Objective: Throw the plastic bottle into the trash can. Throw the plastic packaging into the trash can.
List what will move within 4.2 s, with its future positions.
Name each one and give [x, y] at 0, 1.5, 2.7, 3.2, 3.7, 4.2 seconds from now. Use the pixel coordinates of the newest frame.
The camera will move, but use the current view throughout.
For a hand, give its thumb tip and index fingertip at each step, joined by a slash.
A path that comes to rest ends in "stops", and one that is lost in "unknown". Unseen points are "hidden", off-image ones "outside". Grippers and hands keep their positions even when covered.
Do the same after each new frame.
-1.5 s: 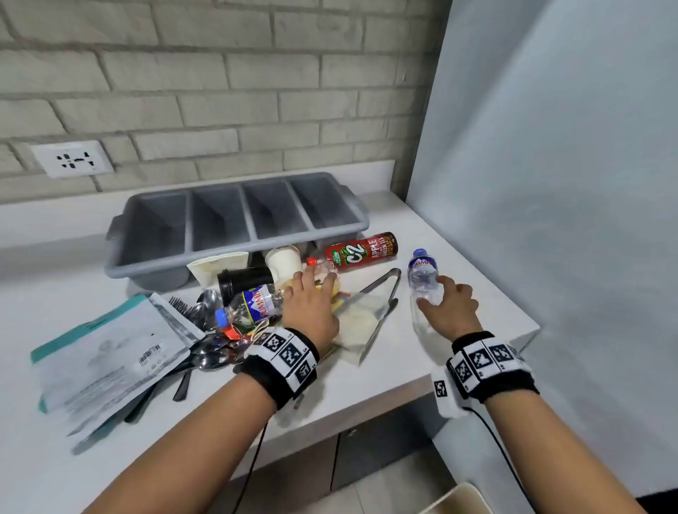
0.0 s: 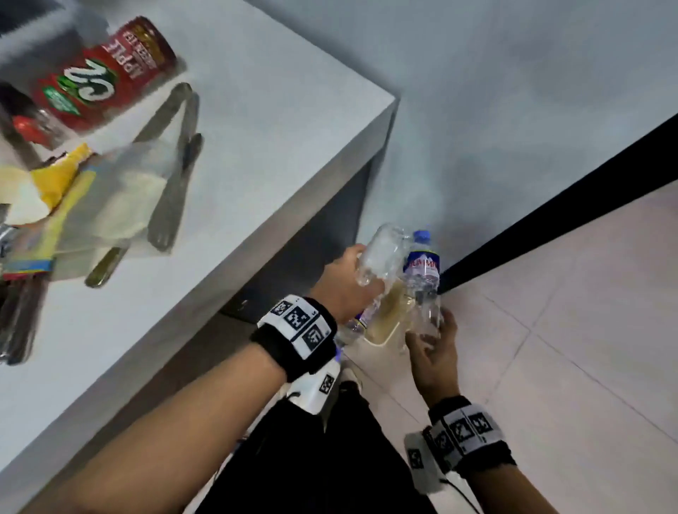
clear water bottle with dark blue label: [423, 281] [390, 305] stops
clear water bottle with blue and yellow label: [376, 276] [364, 318] stops
yellow and white wrapper: [44, 184] [44, 184] [44, 184] [15, 173] outside outside
translucent plastic bag: [117, 207] [117, 207] [117, 207] [108, 220] [66, 190] [39, 80]
left hand: [383, 286]/[368, 255] [383, 285]/[386, 278] [97, 242]/[21, 160] [49, 195]/[23, 180] outside outside
right hand: [407, 332]/[432, 307] [402, 305]/[403, 299] [101, 210]/[131, 133] [113, 209]/[139, 174] [98, 159]/[94, 137] [88, 44]/[84, 12]

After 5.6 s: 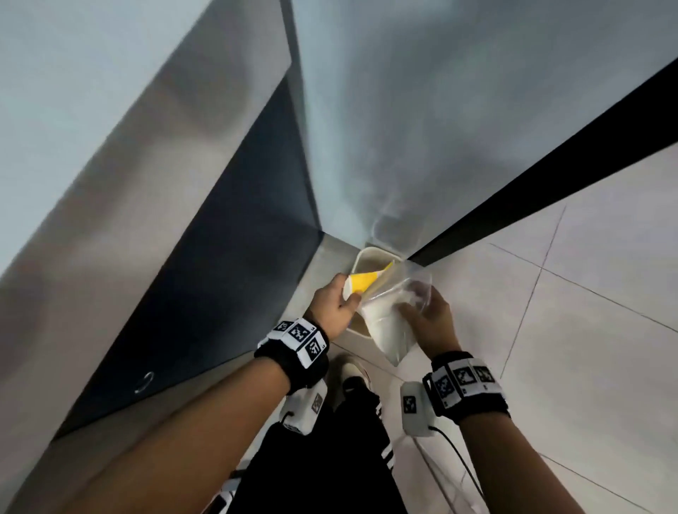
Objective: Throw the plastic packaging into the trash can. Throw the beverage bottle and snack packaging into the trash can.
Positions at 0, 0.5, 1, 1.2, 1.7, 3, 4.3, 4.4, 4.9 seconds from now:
translucent plastic bag: [394, 311] [369, 297] [367, 300] stops
left hand: [358, 291]/[351, 288] [358, 293]/[363, 285] [358, 305]/[367, 293] [352, 297]/[365, 283] [349, 283]/[357, 272] outside outside outside unknown
right hand: [396, 305]/[404, 286] [372, 294]/[375, 279] [370, 303]/[378, 292] [380, 301]/[385, 284] [382, 282]/[378, 268] outside outside unknown

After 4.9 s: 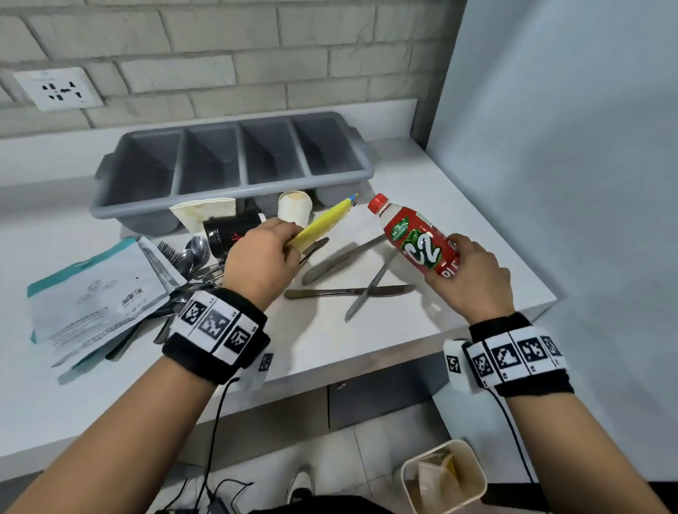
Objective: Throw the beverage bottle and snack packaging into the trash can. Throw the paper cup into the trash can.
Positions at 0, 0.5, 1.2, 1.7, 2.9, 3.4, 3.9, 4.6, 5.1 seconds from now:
red C2 tea bottle: [417, 240] [562, 403] [464, 492] [448, 484] [436, 488] stops
yellow snack packet: [322, 224] [516, 368] [450, 462] [444, 462] stops
black paper cup: [231, 232] [231, 232] [231, 232] [231, 232] [231, 232] [231, 232] [240, 230] [303, 238] [480, 432]
white paper cup: [295, 208] [295, 208] [295, 208] [295, 208] [295, 208] [295, 208] [274, 212] [368, 235] [523, 462]
left hand: [292, 246]/[302, 227] [487, 389]/[501, 373] [433, 463]/[447, 455] [430, 478]/[443, 465] [428, 345]/[432, 339] [227, 240]/[219, 223] [234, 251]/[228, 213] [309, 260]/[291, 220] [473, 462]/[468, 410]
right hand: [423, 268]/[445, 242] [550, 427]/[568, 409] [455, 492]/[475, 498] [425, 485]/[433, 484] [457, 342]/[445, 324] [320, 260]/[313, 242] [257, 220]/[287, 198] [360, 241]/[378, 224] [510, 472]/[534, 470]

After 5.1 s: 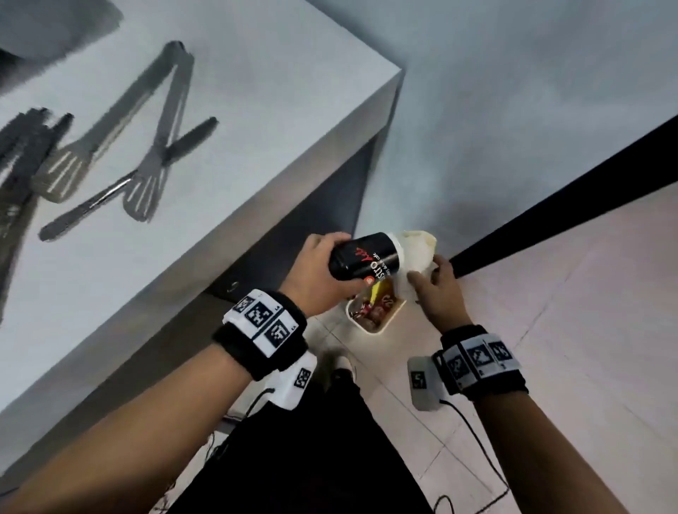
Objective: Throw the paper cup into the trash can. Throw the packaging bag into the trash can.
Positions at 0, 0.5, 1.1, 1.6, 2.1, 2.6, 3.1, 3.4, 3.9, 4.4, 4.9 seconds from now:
black paper cup: [366, 258] [368, 286] [387, 279] stops
white paper cup: [416, 260] [393, 311] [394, 297] hidden hidden hidden hidden hidden hidden [394, 295] [394, 295]
flattened cream paper cup: outside outside outside outside outside outside outside outside outside [100, 62] [433, 224]
white and teal packaging bags: outside outside outside outside outside outside outside outside outside outside [345, 217]
left hand: [366, 288]/[352, 243] [376, 295]/[365, 278] [379, 291]/[385, 273] [385, 257]/[391, 253] [285, 170]/[290, 157] outside outside outside outside outside [311, 223]/[311, 192]
right hand: [404, 276]/[427, 261] [387, 316]/[403, 310] [376, 312]/[395, 299] [392, 264]/[393, 253] [310, 165]/[301, 147] outside outside outside outside [125, 91]/[124, 65] [444, 239]/[446, 220]

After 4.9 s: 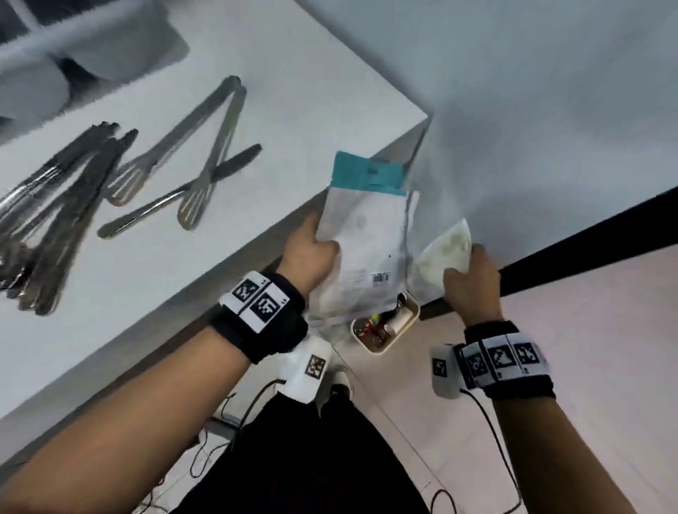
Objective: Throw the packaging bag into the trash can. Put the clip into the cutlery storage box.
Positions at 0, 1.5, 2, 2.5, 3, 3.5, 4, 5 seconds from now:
flattened cream paper cup: [444, 255] [382, 315] hidden hidden hidden hidden [373, 337] [373, 337]
white and teal packaging bags: [363, 242] [388, 303] [388, 309] [376, 309] [377, 311] [380, 312] [381, 295] [349, 313]
left hand: [332, 246]/[334, 217] [384, 315]/[379, 309] [377, 325]/[379, 306] [366, 331]/[375, 321] [368, 336]/[371, 329] [365, 341]/[374, 320] [375, 311]/[373, 302] [227, 178]/[225, 166]
right hand: [453, 271]/[457, 253] [372, 325]/[386, 309] [382, 326]/[389, 321] [369, 339]/[372, 329] [371, 337]/[376, 321] [384, 345]/[381, 332] [392, 341]/[387, 332] [272, 191]/[254, 179]

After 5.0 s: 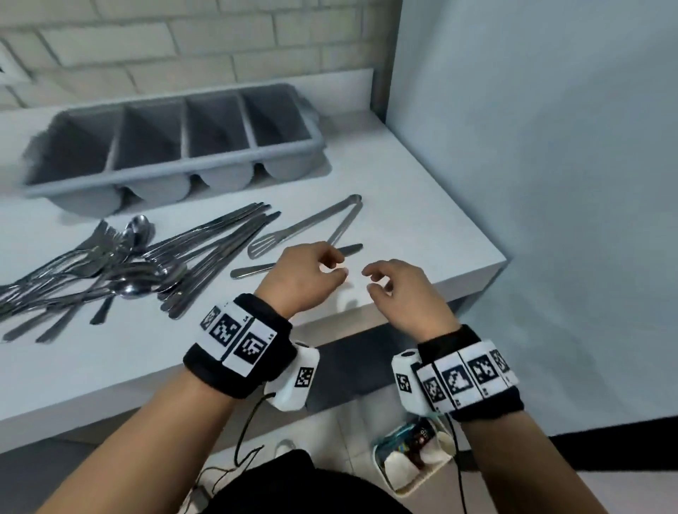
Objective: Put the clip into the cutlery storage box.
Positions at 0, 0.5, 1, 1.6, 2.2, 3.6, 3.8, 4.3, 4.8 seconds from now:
metal tongs: [316, 225] [316, 225] [277, 209] [137, 171] [66, 151] [89, 143] [87, 139] [81, 152] [81, 152]
steel table knife: [281, 264] [319, 253] [299, 256] [244, 195] [189, 222] [193, 178] [170, 139] [116, 111] [121, 105]
bunch of steel knives: [207, 230] [207, 230] [207, 230] [207, 230] [188, 231] [195, 182] [166, 144] [98, 110] [106, 106]
left hand: [345, 265]/[344, 256] [307, 253]/[280, 225] [262, 234]/[240, 224] [130, 203]/[107, 199] [57, 173]/[30, 170] [103, 156]/[84, 171] [98, 141]/[84, 169] [57, 173]/[61, 174] [91, 211]/[90, 202]
right hand: [370, 283]/[359, 271] [342, 255]/[337, 249] [347, 258]/[333, 258] [296, 199]/[308, 206] [227, 228]/[225, 210] [245, 183]/[253, 187] [224, 160]/[232, 167] [150, 141]/[138, 138] [133, 134]/[123, 132]

